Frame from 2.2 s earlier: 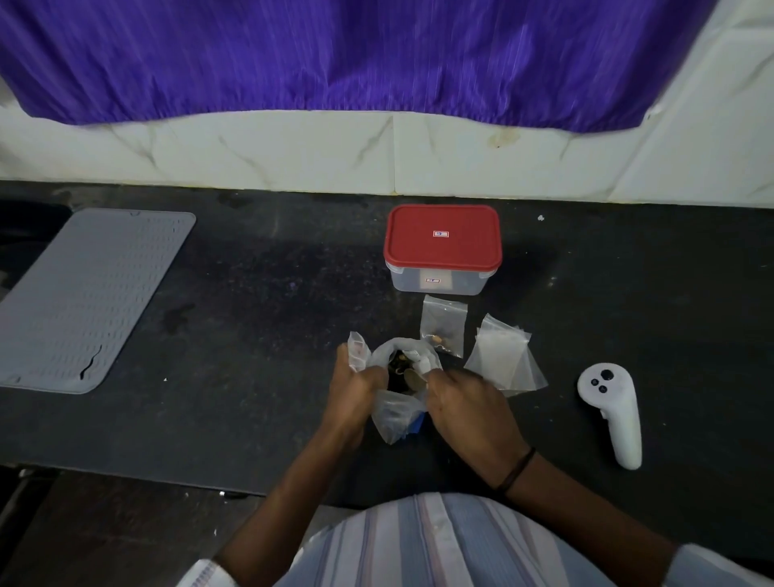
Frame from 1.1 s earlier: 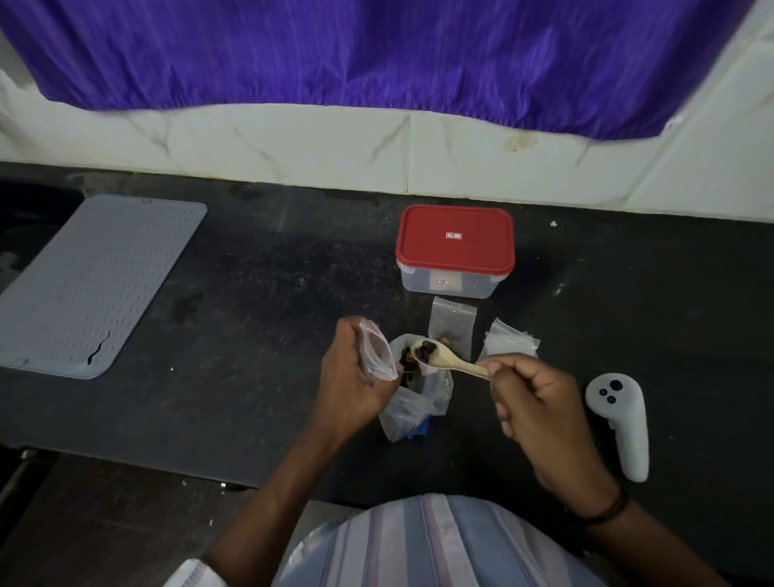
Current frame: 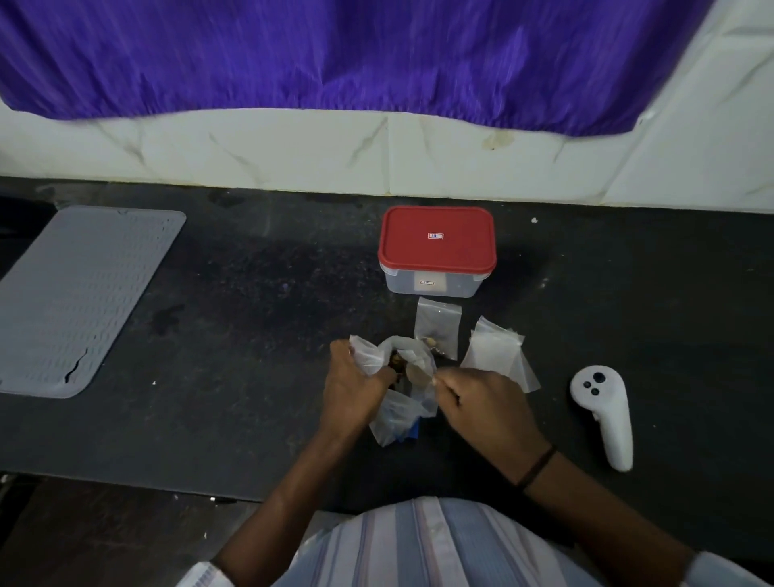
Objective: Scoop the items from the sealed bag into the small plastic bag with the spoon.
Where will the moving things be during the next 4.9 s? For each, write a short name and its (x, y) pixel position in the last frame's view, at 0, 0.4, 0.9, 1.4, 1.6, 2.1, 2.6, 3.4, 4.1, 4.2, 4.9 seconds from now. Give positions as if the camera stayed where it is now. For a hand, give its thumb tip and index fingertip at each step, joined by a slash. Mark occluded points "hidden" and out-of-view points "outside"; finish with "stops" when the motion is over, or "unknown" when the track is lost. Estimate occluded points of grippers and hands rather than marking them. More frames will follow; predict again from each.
small wooden spoon: (423, 378) (415, 374) (417, 377) (416, 376) (425, 375) (432, 357) (408, 376) (417, 382) (414, 376) (415, 377) (433, 353)
small clear zip bag: (366, 355) (359, 352) (357, 354) (351, 355) (351, 352) (372, 357) (396, 367) (366, 352) (340, 352) (340, 352) (357, 353)
left hand: (390, 365)/(362, 347) (382, 377)/(375, 357) (380, 374)/(367, 350) (377, 373)/(361, 351) (381, 368)/(359, 346) (398, 369)/(372, 336) (412, 378)/(387, 347) (385, 361)/(360, 342) (368, 370)/(364, 355) (362, 365)/(355, 352) (384, 360)/(352, 330)
right hand: (436, 386)/(440, 394) (423, 386)/(428, 395) (440, 379)/(428, 379) (437, 375)/(426, 377) (455, 378)/(438, 380) (474, 358)/(453, 359) (425, 395)/(420, 390) (427, 379)/(427, 384) (434, 369)/(426, 384) (437, 370)/(426, 382) (474, 349)/(458, 353)

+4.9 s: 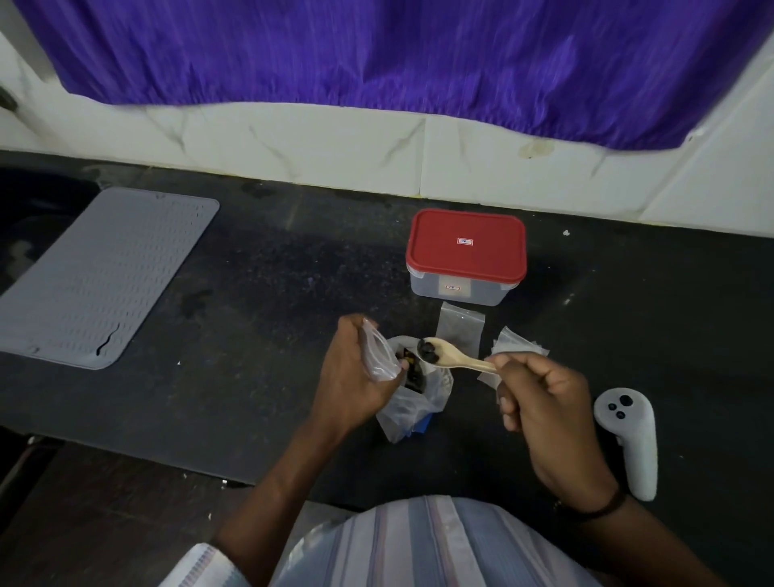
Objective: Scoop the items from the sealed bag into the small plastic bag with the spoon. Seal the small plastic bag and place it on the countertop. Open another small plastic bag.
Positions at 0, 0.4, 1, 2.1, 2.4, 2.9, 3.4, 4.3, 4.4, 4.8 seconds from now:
small wooden spoon: (457, 359) (435, 358) (434, 337) (449, 401) stops
small clear zip bag: (380, 352) (394, 360) (371, 355) (480, 321) (461, 332) (460, 333) (469, 334) hidden hidden hidden
small clear zip bag: (515, 345) (515, 345) (515, 345) (515, 345) (515, 345) (515, 345) (559, 362) (601, 404) (574, 416) (455, 406)
left hand: (405, 362)/(376, 329) (423, 369)/(395, 338) (413, 366)/(370, 331) (467, 280)/(467, 301) (453, 298)/(441, 312) (451, 300)/(431, 298) (468, 312)/(445, 313) (485, 359)/(491, 333) (477, 366)/(487, 330) (448, 378)/(444, 317)
right hand: (501, 359)/(484, 362) (473, 353)/(458, 359) (463, 361)/(453, 347) (506, 292)/(496, 304) (488, 307)/(485, 321) (486, 311)/(493, 319) (547, 365)/(545, 363) (487, 350)/(464, 346) (475, 356)/(453, 357) (427, 355)/(441, 376)

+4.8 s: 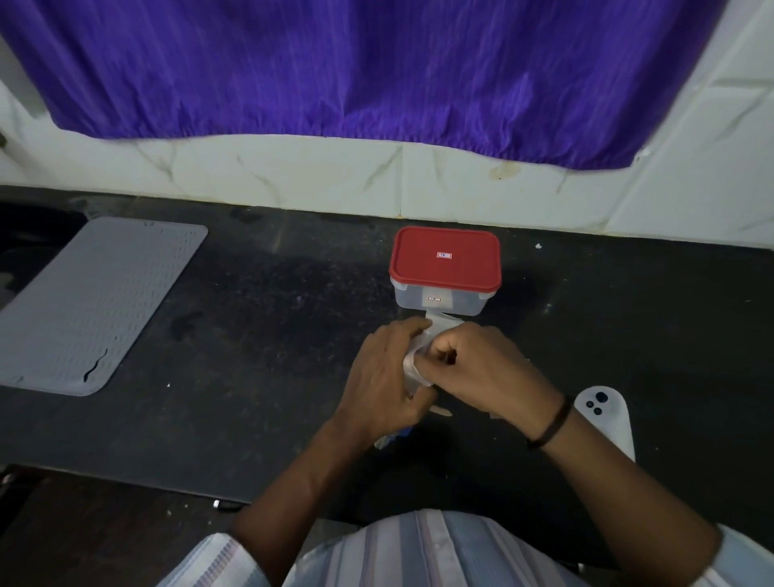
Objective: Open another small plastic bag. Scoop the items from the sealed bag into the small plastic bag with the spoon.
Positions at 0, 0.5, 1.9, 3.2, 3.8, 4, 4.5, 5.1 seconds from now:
small wooden spoon: (438, 410) (438, 410) (419, 380) (441, 382) (420, 348) (406, 362) (402, 349) (395, 363)
large plastic bag of dried items with blue label: (392, 434) (392, 434) (394, 387) (379, 372) stops
small clear zip bag: (422, 355) (366, 336) (352, 348) (349, 339) (373, 349) (386, 358) (326, 335) (341, 347)
left hand: (433, 380)/(427, 323) (389, 346)/(372, 316) (378, 381)/(373, 363) (367, 356)/(346, 340) (395, 359)/(376, 334) (404, 364)/(388, 346) (352, 343)/(328, 332) (359, 357)/(338, 346)
right hand: (412, 358)/(426, 377) (425, 349)/(422, 340) (423, 382)/(413, 370) (473, 389)/(454, 383) (465, 346)/(442, 344) (433, 354)/(412, 354) (425, 345)/(413, 343) (402, 378)/(406, 380)

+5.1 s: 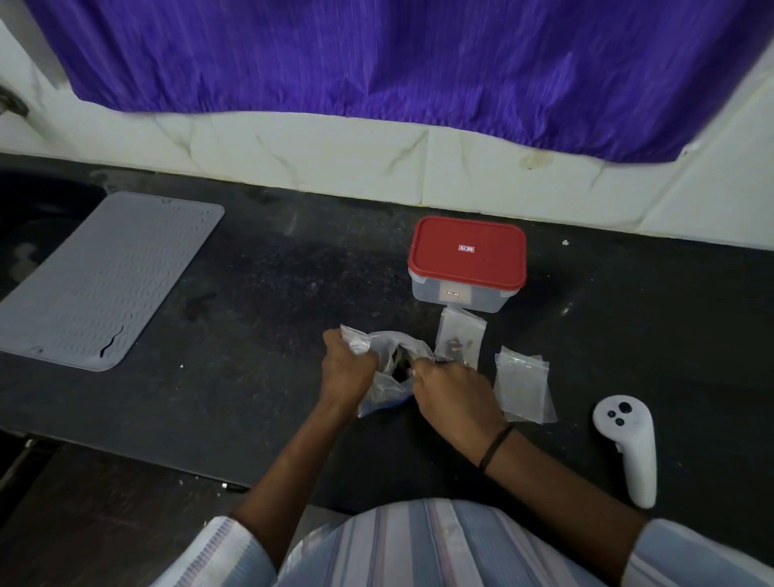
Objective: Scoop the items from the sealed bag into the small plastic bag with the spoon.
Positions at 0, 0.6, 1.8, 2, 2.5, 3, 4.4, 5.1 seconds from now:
small wooden spoon: (410, 359) (421, 374) (398, 356) (430, 331) (418, 368) (418, 372) (428, 379) (436, 357)
small clear zip bag: (356, 340) (348, 344) (389, 355) (369, 343) (364, 348) (358, 349) stops
left hand: (373, 350)/(352, 338) (374, 359)/(355, 340) (408, 364)/(389, 341) (388, 349)/(368, 336) (388, 350)/(354, 342) (379, 366)/(366, 342) (386, 362)/(355, 342) (384, 356)/(356, 327)
right hand: (417, 375)/(421, 378) (449, 370)/(431, 372) (442, 377)/(411, 361) (458, 349)/(443, 333) (425, 367)/(427, 373) (434, 365)/(430, 374) (459, 380)/(440, 381) (477, 357)/(454, 357)

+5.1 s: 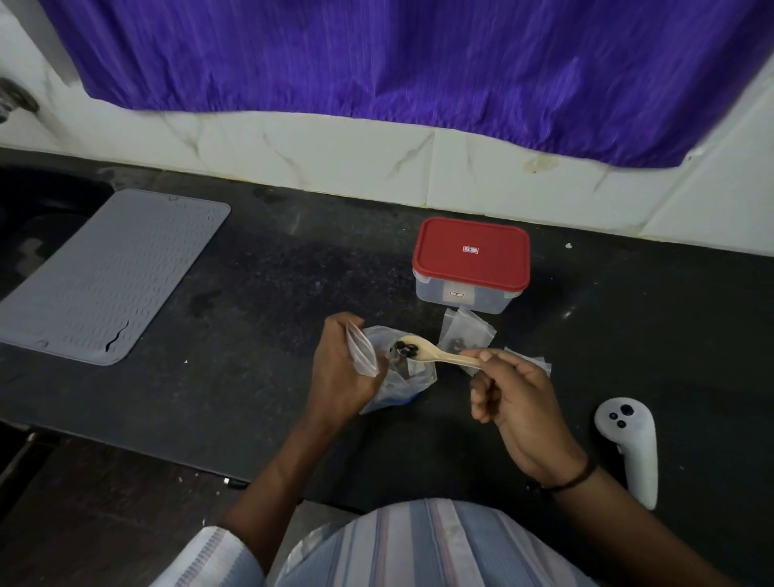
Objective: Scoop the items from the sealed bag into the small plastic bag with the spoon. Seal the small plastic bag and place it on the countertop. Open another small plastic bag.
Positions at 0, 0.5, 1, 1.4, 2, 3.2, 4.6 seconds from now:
small wooden spoon: (439, 356) (410, 368) (412, 356) (399, 368) hidden (411, 359) (411, 359)
small clear zip bag: (362, 350) (388, 362) (353, 350) (357, 344) (464, 352) (482, 336) (485, 332)
small clear zip bag: (532, 364) (532, 364) (532, 364) (532, 364) (532, 364) (532, 376) (509, 395)
left hand: (388, 354)/(360, 325) (412, 369)/(392, 339) (404, 360)/(352, 320) (347, 325)/(359, 335) (451, 318)/(448, 328) (466, 307)/(443, 302) (464, 357)/(458, 382)
right hand: (481, 356)/(458, 356) (443, 361)/(423, 356) (443, 359)/(433, 352) (423, 393)/(410, 364) (473, 329)/(464, 336) (522, 357)/(530, 355) (495, 369)/(490, 382)

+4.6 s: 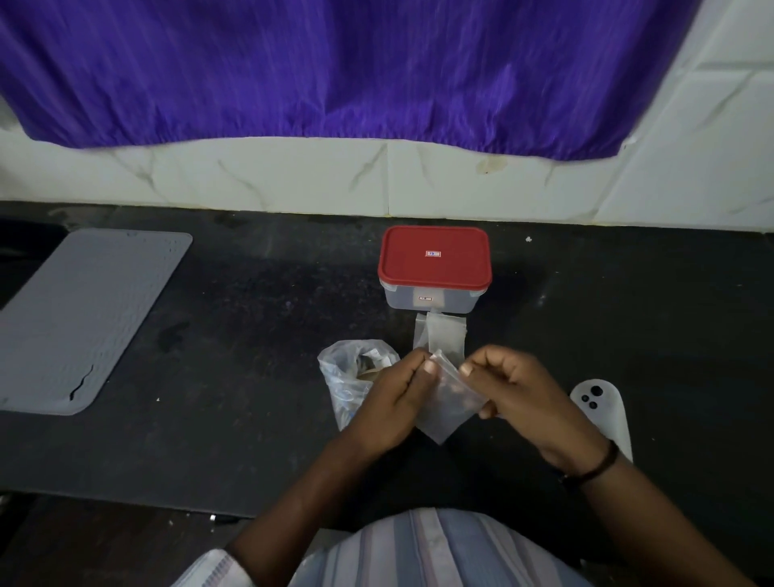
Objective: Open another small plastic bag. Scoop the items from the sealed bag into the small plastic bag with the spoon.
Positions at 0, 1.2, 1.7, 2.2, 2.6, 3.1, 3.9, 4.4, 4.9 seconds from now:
small wooden spoon: (374, 370) (374, 370) (374, 370) (374, 370) (383, 372) (368, 386) (374, 394) (378, 400) (395, 392)
large plastic bag of dried items with blue label: (356, 376) (356, 376) (356, 376) (356, 376) (356, 376) (358, 395) (368, 398) (369, 398) (369, 404)
small clear zip bag: (447, 397) (427, 397) (413, 402) (345, 368) (318, 346) (335, 352) (342, 367) (336, 368) (320, 367)
left hand: (431, 361)/(429, 386) (457, 427)/(436, 359) (449, 422)/(434, 369) (370, 360)/(357, 353) (346, 347)/(315, 339) (358, 368)/(334, 344) (372, 387)/(337, 360) (355, 376)/(333, 358) (361, 372)/(325, 353)
right hand: (462, 368)/(458, 383) (445, 397)/(426, 402) (414, 409)/(397, 407) (414, 362)/(405, 354) (421, 376)/(418, 370) (389, 407)/(380, 401) (402, 423)/(400, 414) (394, 409)/(383, 399) (422, 400)/(412, 392)

